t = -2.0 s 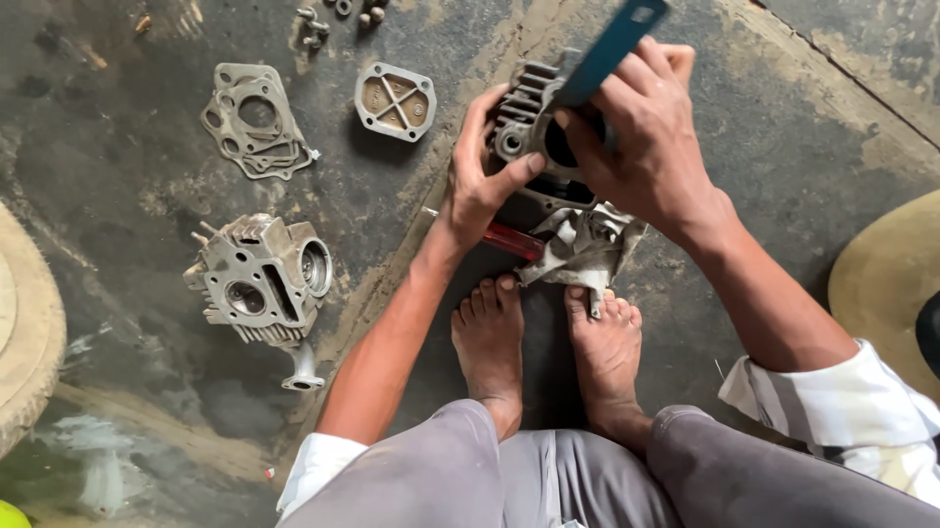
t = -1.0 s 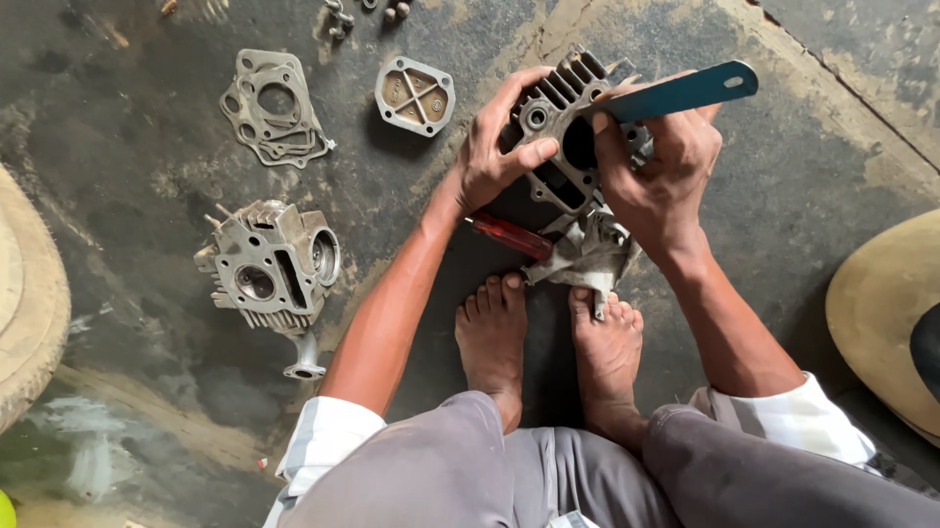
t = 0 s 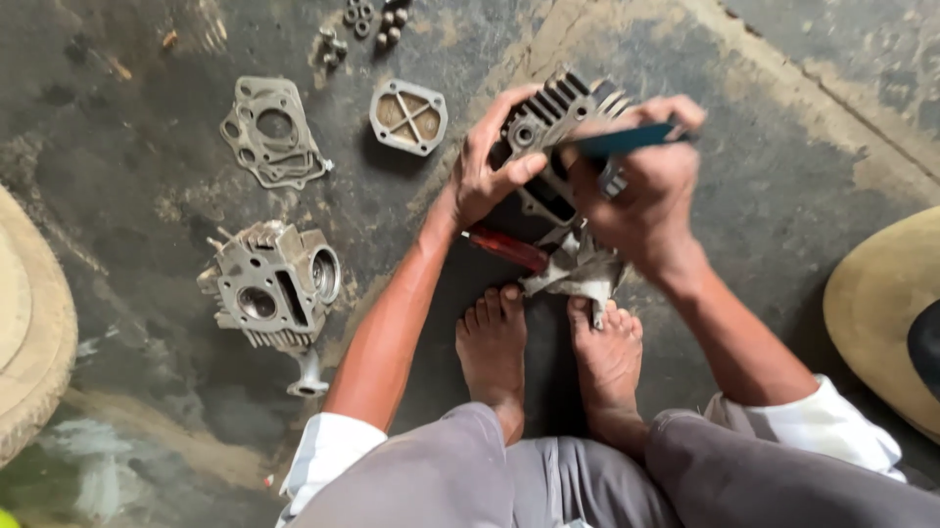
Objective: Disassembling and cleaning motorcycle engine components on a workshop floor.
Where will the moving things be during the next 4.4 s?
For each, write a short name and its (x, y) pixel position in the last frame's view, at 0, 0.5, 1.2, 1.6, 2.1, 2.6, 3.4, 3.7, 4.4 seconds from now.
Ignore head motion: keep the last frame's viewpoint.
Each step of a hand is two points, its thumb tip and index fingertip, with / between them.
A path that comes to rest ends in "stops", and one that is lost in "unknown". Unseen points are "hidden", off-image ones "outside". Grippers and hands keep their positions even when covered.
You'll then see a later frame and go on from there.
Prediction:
blue hacksaw blade: (620, 141) (612, 147) (677, 99) (624, 140) (659, 111) (682, 102) (654, 143) (621, 156) (627, 152)
right hand: (583, 137)/(578, 141) (575, 142)/(575, 138) (596, 123)/(592, 123) (575, 140)/(576, 135) (591, 131)/(576, 131) (600, 118)/(591, 123) (603, 136)/(602, 137) (595, 144)/(588, 141) (599, 141)/(596, 140)

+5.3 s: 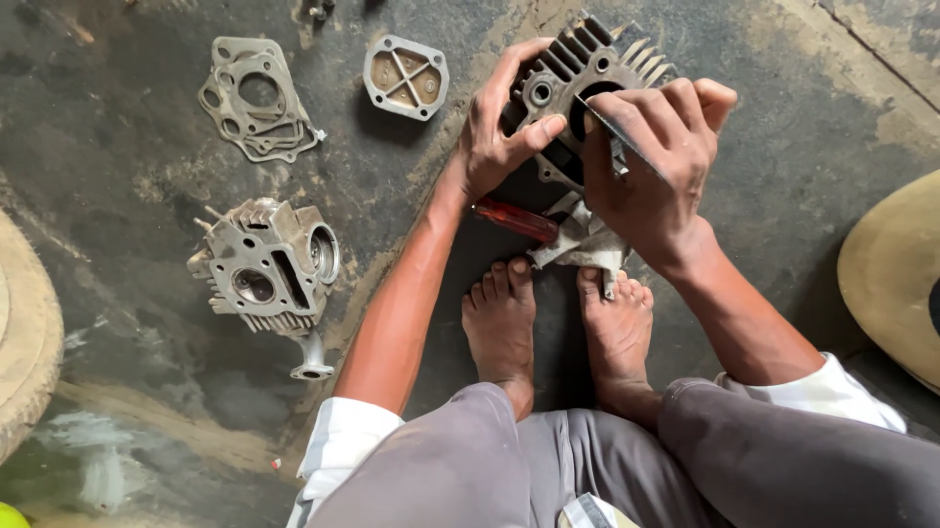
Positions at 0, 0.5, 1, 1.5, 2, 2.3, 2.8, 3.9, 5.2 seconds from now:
blue hacksaw blade: (617, 135) (631, 113) (632, 106) (649, 87) (629, 101) (648, 78) (640, 77) (586, 106) (590, 95)
right hand: (609, 114)/(602, 104) (612, 109)/(605, 103) (597, 105)/(599, 111) (622, 98)/(606, 93) (598, 103)/(602, 89) (593, 95)/(599, 110) (588, 92)/(593, 84) (571, 111)/(566, 85) (571, 108)/(576, 80)

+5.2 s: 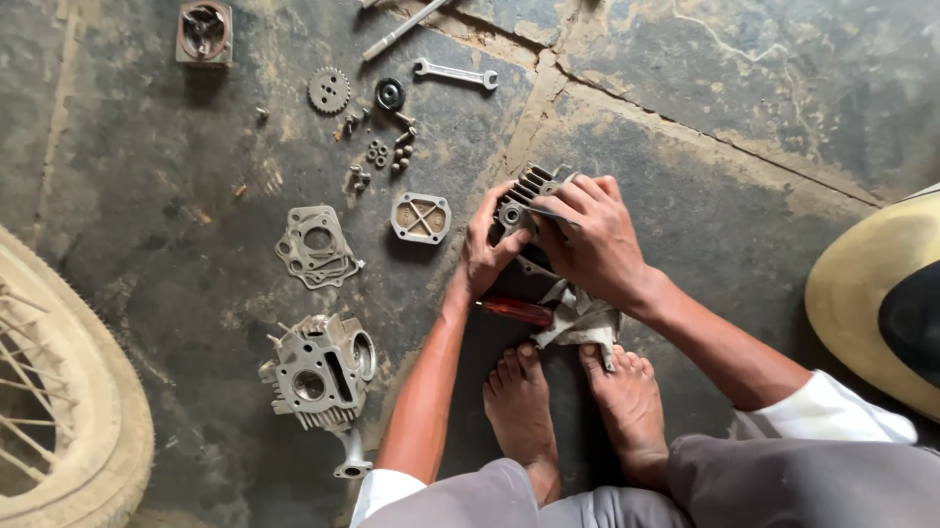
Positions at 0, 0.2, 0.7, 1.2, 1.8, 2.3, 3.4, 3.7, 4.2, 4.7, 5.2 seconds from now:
blue hacksaw blade: (546, 214) (545, 213) (562, 209) (560, 199) (556, 187) (560, 189) (580, 189) (565, 188) (589, 157) (585, 163) (578, 177)
right hand: (536, 224)/(534, 206) (535, 221)/(531, 205) (545, 231)/(539, 219) (548, 220)/(546, 221) (548, 212)/(551, 209) (545, 221)/(547, 218) (556, 207)/(565, 211) (557, 202)/(569, 212) (561, 187)/(569, 187) (562, 192)/(571, 191) (558, 202)/(567, 199)

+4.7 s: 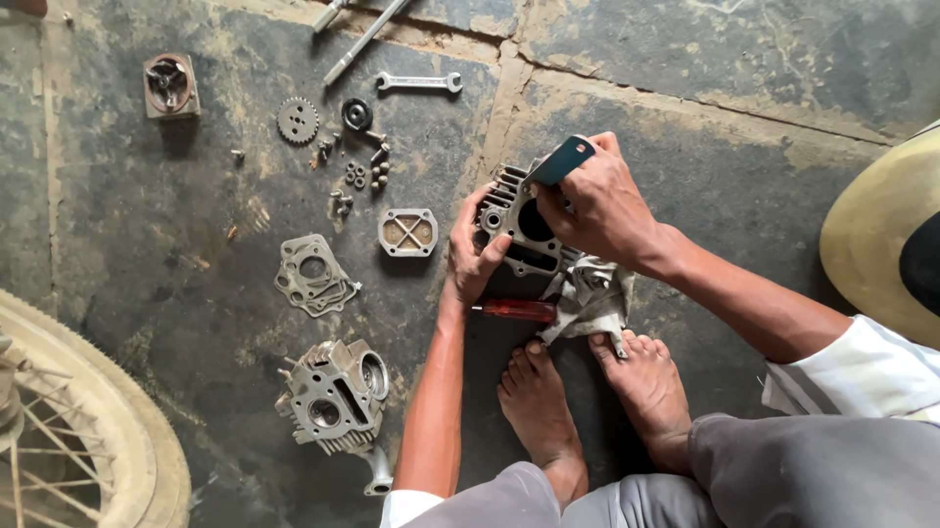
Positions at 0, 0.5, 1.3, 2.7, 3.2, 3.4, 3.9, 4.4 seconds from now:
blue hacksaw blade: (558, 163) (554, 177) (588, 181) (543, 243) (555, 249) (564, 245) (640, 233) (607, 251)
left hand: (508, 240)/(495, 185) (510, 239)/(496, 186) (509, 239)/(494, 185) (499, 251)/(490, 186) (501, 245)/(491, 189) (503, 240)/(490, 189) (530, 275)/(499, 243) (532, 258)/(528, 242)
right hand: (539, 195)/(547, 193) (537, 205)/(546, 201) (555, 203)/(568, 209) (533, 244)/(531, 231) (539, 254)/(540, 244) (543, 253)/(553, 248) (588, 244)/(595, 237) (575, 253)/(579, 250)

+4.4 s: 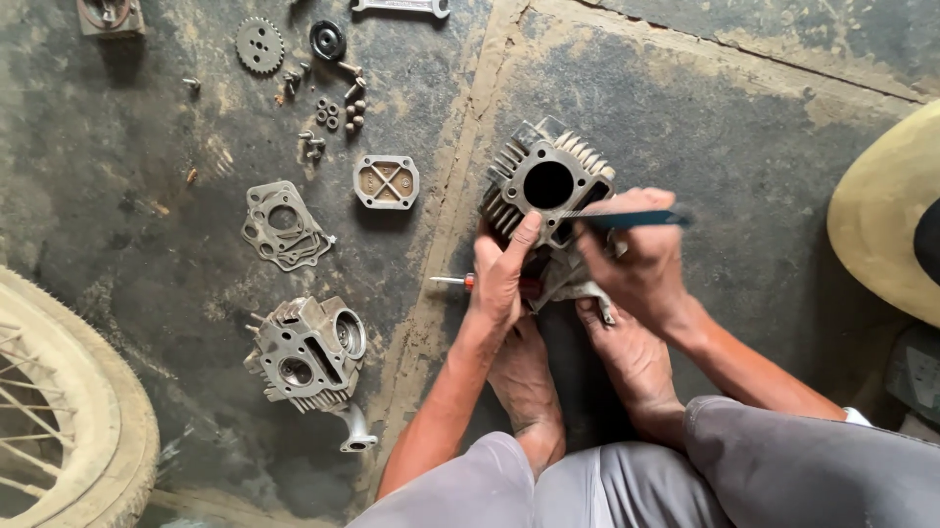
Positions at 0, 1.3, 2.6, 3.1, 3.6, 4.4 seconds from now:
blue hacksaw blade: (623, 219) (653, 182) (617, 235) (606, 252) (616, 240) (622, 226)
left hand: (536, 221)/(531, 199) (539, 224)/(541, 217) (538, 225)/(540, 211) (539, 227)/(535, 235) (543, 225)/(542, 211) (534, 237)/(526, 240)
right hand: (586, 219)/(591, 216) (595, 201)/(602, 197) (586, 234)/(585, 226) (581, 236)/(582, 230) (591, 232)/(593, 231) (595, 222)/(601, 221)

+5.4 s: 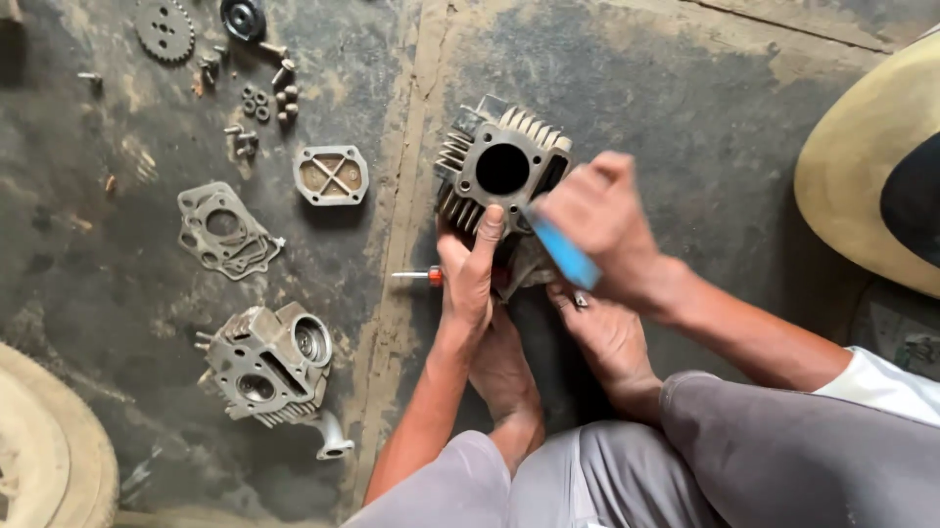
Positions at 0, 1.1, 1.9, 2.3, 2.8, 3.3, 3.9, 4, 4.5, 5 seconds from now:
blue hacksaw blade: (560, 248) (565, 255) (564, 244) (586, 214) (564, 268) (559, 262) (579, 240) (571, 246) (584, 227) (577, 247)
finned engine cylinder block: (502, 169) (504, 173) (507, 175) (508, 175) (507, 176) (512, 173) (520, 178) stops
right hand: (556, 209)/(565, 210) (561, 211)/(561, 206) (553, 212)/(551, 199) (561, 190)/(565, 182) (550, 233)/(545, 223) (544, 227)/(543, 214) (546, 232)/(540, 220) (546, 225)/(539, 215) (557, 222)/(552, 218) (553, 224)/(549, 221)

